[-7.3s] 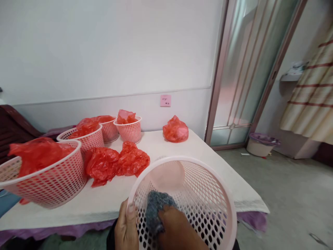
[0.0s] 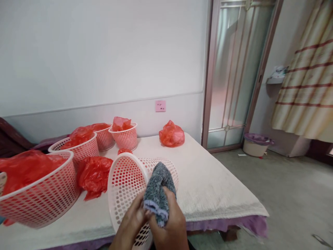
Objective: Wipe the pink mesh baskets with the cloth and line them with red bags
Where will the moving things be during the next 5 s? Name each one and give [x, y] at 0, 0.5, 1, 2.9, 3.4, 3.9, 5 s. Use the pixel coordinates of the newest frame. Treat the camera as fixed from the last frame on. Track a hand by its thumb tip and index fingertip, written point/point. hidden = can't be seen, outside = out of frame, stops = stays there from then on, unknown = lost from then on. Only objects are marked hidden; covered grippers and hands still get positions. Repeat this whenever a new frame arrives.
pink mesh basket: [139, 194] [139, 192] [138, 189] hidden [139, 185] [137, 186] [144, 178]
grey cloth: [159, 191] [167, 181] [161, 189] [178, 175] [182, 187] [167, 180] [178, 185]
right hand: [156, 211]/[162, 186] [170, 199]/[166, 177] [154, 209]/[154, 189] [172, 186]/[168, 176] [178, 192]/[176, 194] [165, 202]/[162, 189] [172, 193]/[168, 194]

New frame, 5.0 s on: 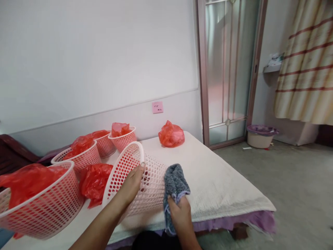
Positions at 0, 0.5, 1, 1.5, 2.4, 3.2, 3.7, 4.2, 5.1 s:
grey cloth: [176, 187] [178, 185] [159, 187] [179, 183] [182, 188] [183, 188] [172, 184] [163, 189] [172, 185]
left hand: [146, 162]/[151, 173] [142, 154]/[148, 162] [144, 149]/[153, 152] [149, 224]/[151, 199] [143, 206]/[144, 211] [143, 171]/[140, 184] [153, 158]/[156, 170] unknown
right hand: [169, 196]/[166, 197] [172, 194]/[169, 195] [141, 204]/[145, 192] [166, 187]/[170, 183] [179, 191]/[180, 197] [175, 192]/[174, 196] [164, 192]/[162, 190] [147, 202]/[151, 190] [165, 189]/[164, 188]

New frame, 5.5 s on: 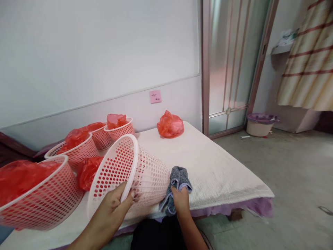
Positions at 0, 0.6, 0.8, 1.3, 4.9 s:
grey cloth: [167, 177] [161, 178] [168, 183] [163, 185] [179, 175]
left hand: [138, 191]/[142, 190] [144, 163]/[147, 172] [146, 159]/[150, 168] [155, 151]/[162, 155] unknown

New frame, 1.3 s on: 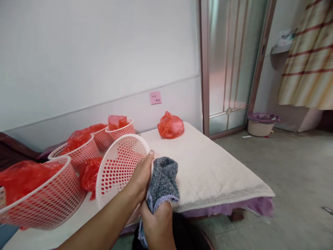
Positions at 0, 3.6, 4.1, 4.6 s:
pink mesh basket: [126, 177] hidden hidden [119, 181]
grey cloth: [163, 184] [178, 174] [174, 182] [183, 185]
right hand: [143, 196]/[145, 186] [173, 187]/[174, 178] [167, 193]/[170, 187] [181, 183]/[184, 180]

